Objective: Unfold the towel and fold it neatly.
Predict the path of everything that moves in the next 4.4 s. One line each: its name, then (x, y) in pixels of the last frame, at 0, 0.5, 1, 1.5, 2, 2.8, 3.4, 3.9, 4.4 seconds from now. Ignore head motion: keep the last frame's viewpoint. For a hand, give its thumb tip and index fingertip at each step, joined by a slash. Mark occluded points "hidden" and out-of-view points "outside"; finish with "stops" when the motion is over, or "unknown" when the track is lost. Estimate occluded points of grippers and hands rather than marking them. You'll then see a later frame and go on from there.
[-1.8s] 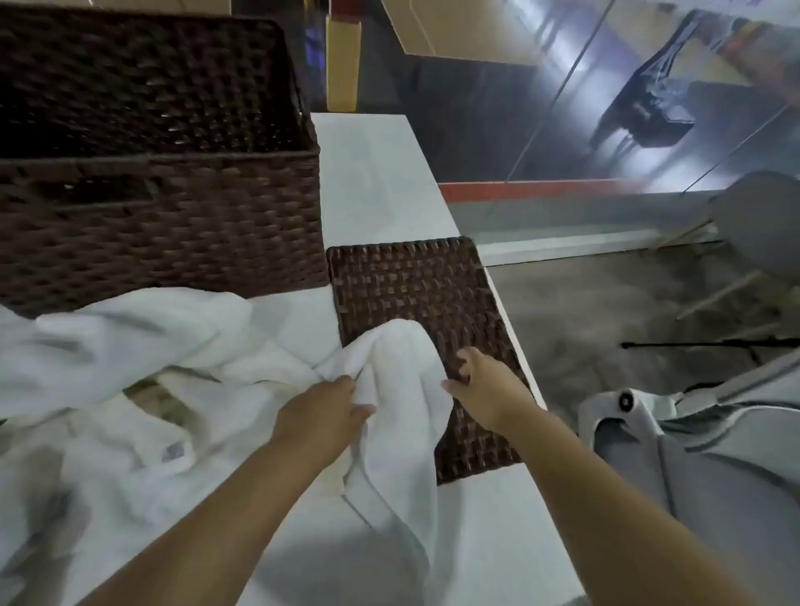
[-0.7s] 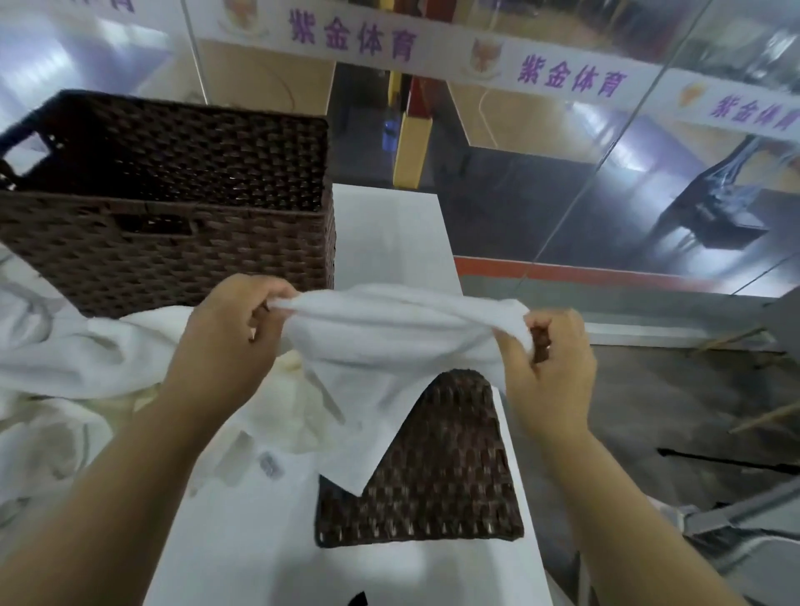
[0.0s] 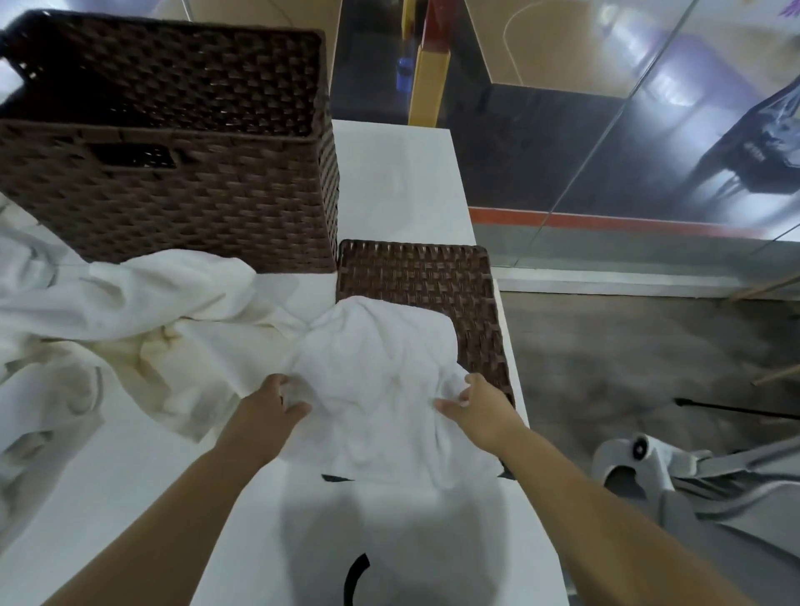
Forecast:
small white towel: (378, 394) (390, 388) (380, 411) (362, 373) (355, 360) outside (383, 494) (387, 460) (387, 460)
left hand: (308, 401)/(287, 378) (283, 391)/(284, 393) (247, 365)/(249, 356) (101, 254)/(111, 225) outside outside (249, 351)/(245, 350) (319, 355)/(319, 353) (289, 543)/(294, 533)
right hand: (435, 395)/(463, 376) (501, 363)/(490, 361) (480, 387)/(479, 394) (581, 264)/(586, 248) (711, 254)/(717, 183) outside (572, 387)/(565, 391) (506, 367)/(505, 359) (475, 548)/(474, 525)

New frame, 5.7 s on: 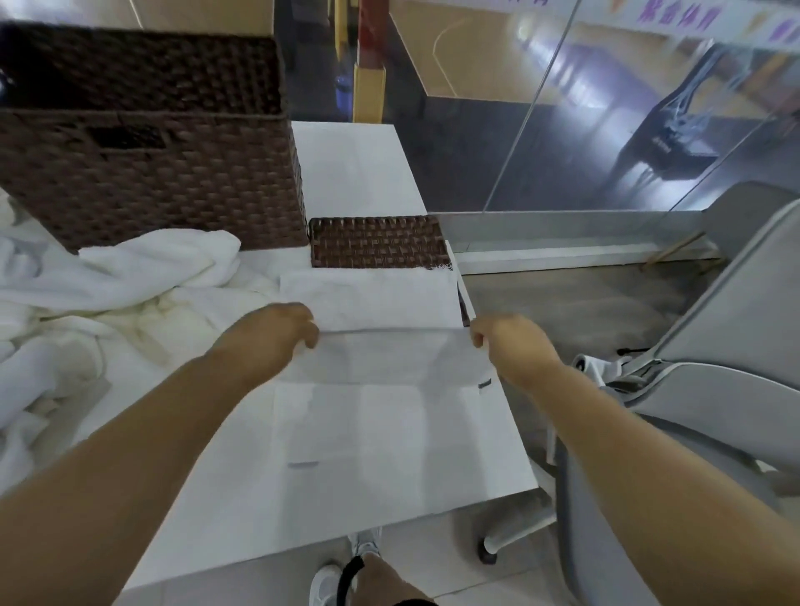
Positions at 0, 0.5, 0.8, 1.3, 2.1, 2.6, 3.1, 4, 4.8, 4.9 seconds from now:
small white towel: (381, 356) (376, 379) (378, 390) (375, 393) (382, 381) (405, 237) (408, 296) (394, 332) (386, 332) (385, 331)
left hand: (279, 343)/(311, 347) (272, 461)/(298, 448) (304, 486)/(307, 456) (329, 433)/(314, 430) (320, 392)/(315, 397) (325, 168)/(318, 178) (311, 172)/(337, 146) (312, 359)/(327, 355) (323, 277)/(327, 282) (325, 273)/(327, 278)
right hand: (508, 346)/(481, 343) (474, 410)/(448, 403) (440, 442)/(440, 415) (450, 438)/(450, 432) (466, 376)/(459, 374) (530, 211)/(531, 205) (549, 176)/(537, 172) (497, 347)/(484, 342) (445, 275)/(442, 276) (444, 272)/(442, 272)

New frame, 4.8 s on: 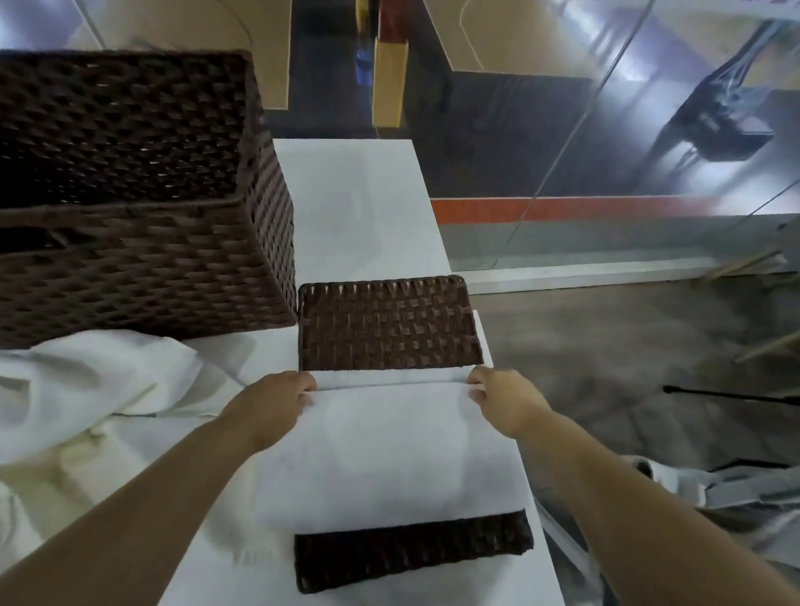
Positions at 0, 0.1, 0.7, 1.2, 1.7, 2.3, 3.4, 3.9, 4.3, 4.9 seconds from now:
small white towel: (394, 450) (392, 444) (391, 437) (396, 446) (400, 427) (387, 435) (422, 543) outside outside outside
flat brown woven lid: (390, 337) (390, 337) (390, 337) (390, 337) (390, 337) (390, 337) (390, 337) (390, 337) (390, 337) (399, 364)
left hand: (309, 391)/(314, 397) (312, 383)/(315, 388) (335, 369)/(340, 346) (391, 382)/(387, 363) (376, 399)/(357, 396) (349, 389)/(336, 401) (352, 513)/(342, 487) outside/(333, 597) outside/(355, 584) (390, 549)/(395, 503)
right hand: (474, 383)/(470, 377) (473, 375)/(469, 369) (464, 397)/(469, 370) (474, 467)/(521, 447) (499, 373)/(522, 360) (440, 431)/(458, 432) (488, 512)/(507, 493) outside/(528, 599) outside/(506, 552) (478, 475)/(466, 441)

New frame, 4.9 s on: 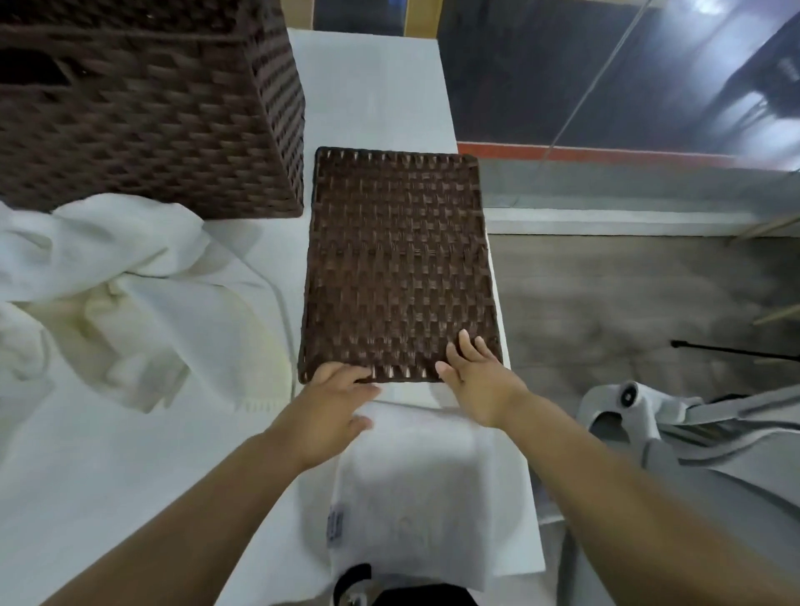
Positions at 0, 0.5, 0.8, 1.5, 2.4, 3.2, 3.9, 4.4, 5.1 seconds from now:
small white towel: (412, 490) (415, 493) (413, 490) (420, 448) (429, 434) stops
cream stained towel: (156, 312) (156, 312) (156, 312) (156, 312) (150, 350) (156, 425) (134, 421) (95, 448) (53, 431)
flat brown woven lid: (400, 262) (394, 220) (384, 221) stops
left hand: (375, 410)/(384, 377) (382, 431)/(374, 402) (379, 421)/(364, 406) (259, 400)/(256, 394) (40, 381)/(57, 366) (36, 427)/(22, 392) outside outside outside
right hand: (465, 363)/(457, 336) (434, 349)/(439, 318) (437, 431)/(436, 401) (362, 382)/(362, 355) (219, 352)/(225, 336) (169, 389)/(230, 358) (229, 348)/(231, 371) (211, 297)/(215, 342) (161, 239)/(216, 276)

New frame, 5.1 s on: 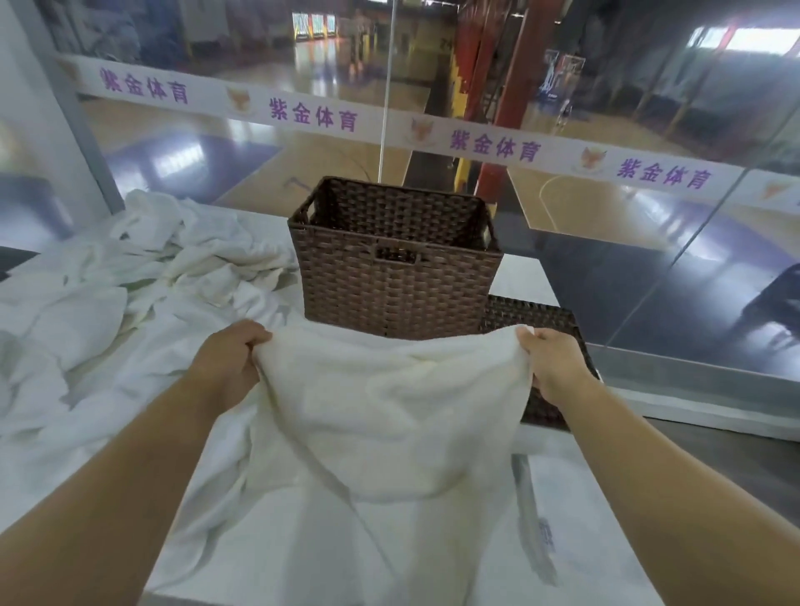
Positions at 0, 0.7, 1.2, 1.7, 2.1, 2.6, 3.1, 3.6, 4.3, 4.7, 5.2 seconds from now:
cream stained towel: (394, 431) (407, 465) (393, 426) (364, 412) (373, 438) (372, 560) (382, 483) (396, 446) (391, 453) (390, 460) (391, 464)
left hand: (268, 339)/(267, 341) (307, 405)/(310, 411) (233, 316)/(237, 325) (196, 293)/(188, 243) (185, 272)/(193, 270) (232, 325)/(237, 327) (291, 355)/(286, 356) (336, 335)/(335, 328) (326, 536)/(333, 518) (310, 543)/(315, 539) (311, 513)/(333, 507)
right hand: (515, 328)/(517, 353) (549, 356)/(541, 355) (557, 348)/(573, 323) (574, 369)/(589, 325) (663, 361)/(644, 369) (635, 421)/(627, 428) (521, 405)/(529, 408) (514, 360)/(512, 364) (443, 564)/(447, 539) outside/(445, 568) (492, 544)/(465, 525)

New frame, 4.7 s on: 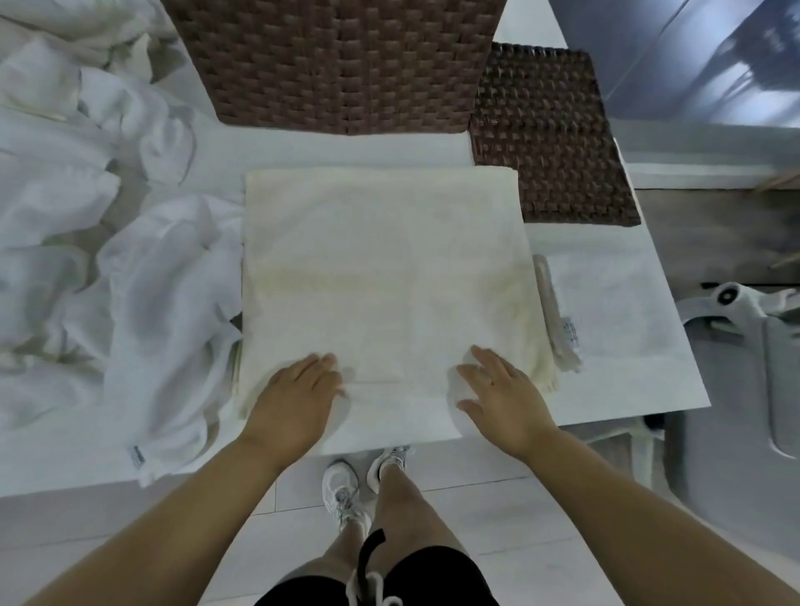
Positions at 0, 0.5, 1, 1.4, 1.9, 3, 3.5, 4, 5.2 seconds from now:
cream stained towel: (390, 294) (393, 299) (408, 258) (399, 303) (398, 303) (419, 169) (445, 220) outside (403, 250)
left hand: (323, 396)/(326, 388) (315, 370)/(337, 357) (244, 153)/(291, 164) (280, 414)/(317, 390) (332, 355)/(325, 360) (254, 109)/(268, 112) outside outside (295, 168)/(299, 174)
right hand: (467, 419)/(466, 381) (517, 356)/(485, 342) (618, 148)/(598, 171) (528, 367)/(498, 366) (476, 409)/(492, 377) (606, 135)/(609, 139) (760, 32)/outside outside (509, 197)/(512, 202)

